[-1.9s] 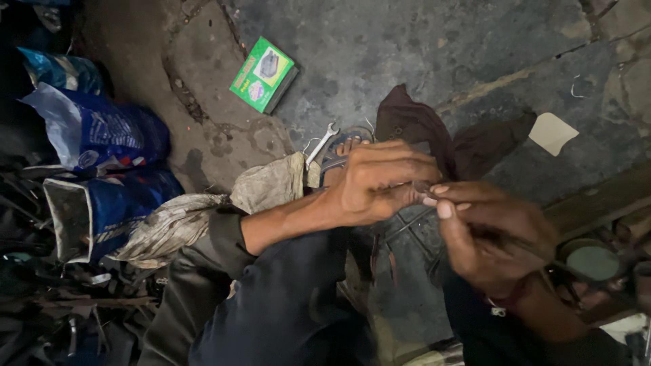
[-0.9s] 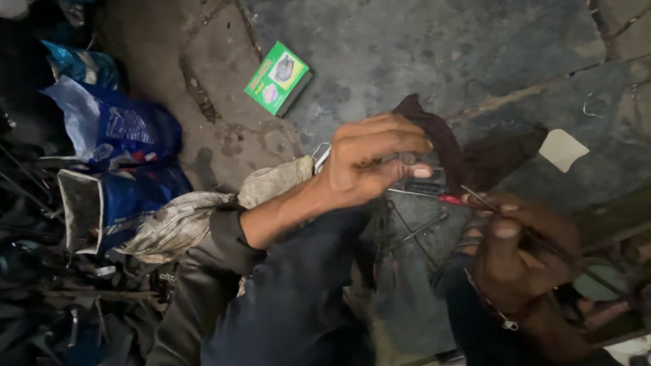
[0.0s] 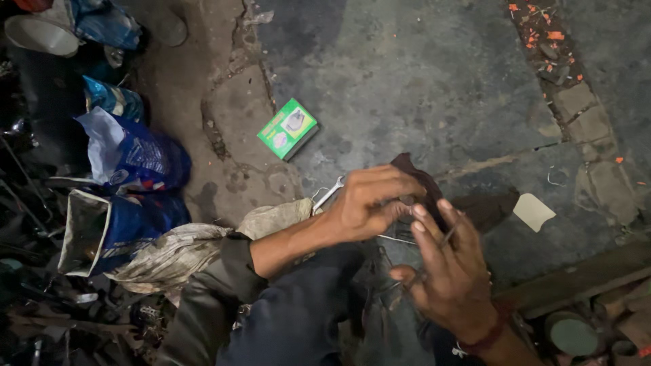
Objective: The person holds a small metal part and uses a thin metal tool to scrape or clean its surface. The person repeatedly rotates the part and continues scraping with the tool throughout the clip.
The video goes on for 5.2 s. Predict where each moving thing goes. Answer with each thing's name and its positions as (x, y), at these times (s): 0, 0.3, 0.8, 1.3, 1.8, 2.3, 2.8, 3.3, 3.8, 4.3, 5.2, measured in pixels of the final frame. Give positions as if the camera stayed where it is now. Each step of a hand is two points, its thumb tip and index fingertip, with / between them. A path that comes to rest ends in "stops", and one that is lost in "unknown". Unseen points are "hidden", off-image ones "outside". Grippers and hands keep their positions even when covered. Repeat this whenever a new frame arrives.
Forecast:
small metal axle: (406, 200) (406, 203) (406, 201) (403, 197) (403, 196) (400, 194) (400, 190) (402, 193) (383, 155) (375, 138) (382, 150)
thin metal scraping rod: (429, 254) (420, 248) (453, 257) (446, 248) (445, 246) (450, 247) (441, 247) (437, 249) (443, 254) (450, 253) (449, 251)
left hand: (401, 208)/(418, 191) (401, 202)/(419, 187) (410, 208)/(416, 192) (399, 204)/(416, 187) (400, 201)/(414, 185) (420, 196)/(411, 178) (427, 200)/(414, 179) (431, 204)/(415, 181) (391, 159)/(393, 139) (390, 141)/(384, 107) (409, 156)/(386, 139)
right hand: (393, 268)/(417, 218) (383, 259)/(407, 210) (414, 250)/(439, 218) (417, 236)/(426, 205) (414, 240)/(429, 202) (422, 232)/(434, 205) (415, 233)/(424, 204) (406, 239)/(422, 205) (417, 245)/(425, 214) (424, 240)/(434, 211) (423, 243)/(432, 212)

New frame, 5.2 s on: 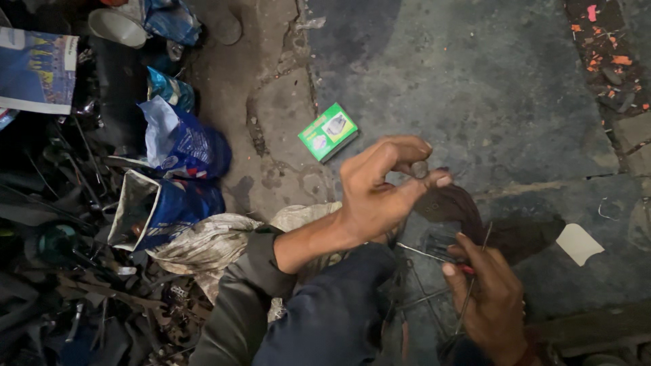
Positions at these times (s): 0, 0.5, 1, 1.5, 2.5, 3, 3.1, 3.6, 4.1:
small metal axle: (419, 169) (425, 178) (436, 181) (441, 186) (438, 185) (439, 187) (440, 188) (441, 196) (442, 199)
left hand: (445, 177)/(425, 158) (449, 184)/(430, 166) (436, 185)/(450, 163) (447, 190)/(461, 164) (447, 190)/(462, 157) (450, 195)/(462, 165) (451, 197)/(463, 167) (450, 200)/(465, 176) (450, 200)/(469, 182)

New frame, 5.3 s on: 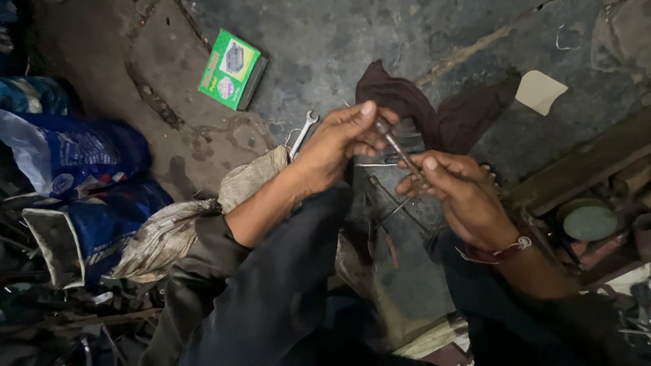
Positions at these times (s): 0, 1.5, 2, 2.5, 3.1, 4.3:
small metal axle: (401, 153) (410, 171) (414, 174) (415, 174) (411, 173) (417, 175)
thin metal scraping rod: (455, 183) (477, 153) (476, 157) (476, 153) (468, 155) (470, 151)
left hand: (367, 104)/(392, 122) (419, 166)/(435, 140) (423, 173)/(447, 137) (425, 176)/(446, 142) (419, 169)/(442, 140) (428, 177)/(446, 147)
right hand: (428, 160)/(403, 167) (449, 152)/(461, 149) (450, 151)/(463, 145) (451, 153)/(457, 153) (445, 152)/(454, 158) (452, 145)/(462, 153)

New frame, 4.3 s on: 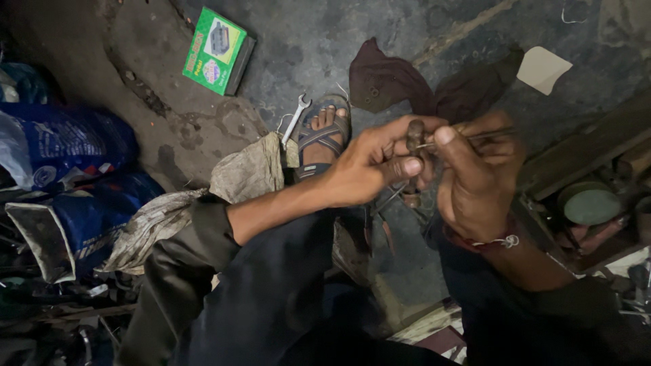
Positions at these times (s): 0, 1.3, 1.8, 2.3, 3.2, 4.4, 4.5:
left hand: (425, 167)/(444, 133) (422, 163)/(446, 123) (424, 164)/(447, 119) (418, 168)/(441, 125) stops
right hand: (450, 132)/(461, 139) (460, 125)/(462, 126) (462, 124)/(464, 129) (454, 131)/(458, 128) (458, 128)/(457, 131) (448, 133)/(453, 141) (452, 132)/(460, 136)

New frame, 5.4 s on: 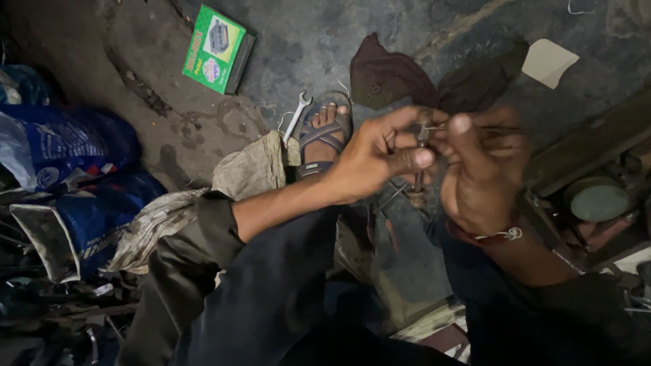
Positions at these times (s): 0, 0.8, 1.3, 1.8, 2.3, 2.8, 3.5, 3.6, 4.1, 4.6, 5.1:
thin metal scraping rod: (478, 128) (477, 127) (474, 126) (467, 136) (467, 131) (463, 138) (474, 128) (473, 132) (466, 132) (457, 132) (460, 129)
right hand: (465, 118)/(467, 124) (465, 121)/(461, 131) (456, 121)/(461, 126) (445, 126)/(455, 134) (457, 121)/(461, 127) (447, 129)/(453, 138) (460, 120)/(467, 128) (455, 127)/(461, 134) (449, 127)/(458, 134) (436, 130)/(447, 135) (444, 125)/(451, 133)

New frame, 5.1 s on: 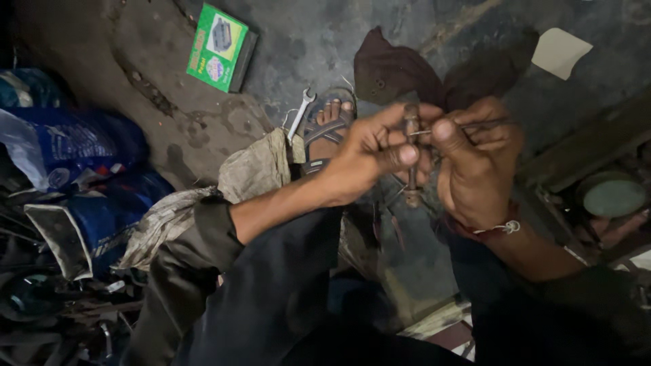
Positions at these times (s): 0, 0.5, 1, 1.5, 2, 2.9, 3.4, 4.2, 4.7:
thin metal scraping rod: (463, 126) (469, 123) (472, 121) (467, 128) (472, 114) (468, 125) (471, 124) (474, 131) (468, 131)
right hand: (446, 122)/(453, 130) (441, 118)/(450, 127) (459, 117)/(468, 116) (448, 125)/(459, 126) (456, 107)/(463, 106) (447, 124)/(458, 121) (459, 116)/(459, 123) (442, 125)/(451, 132) (440, 131)/(450, 134)

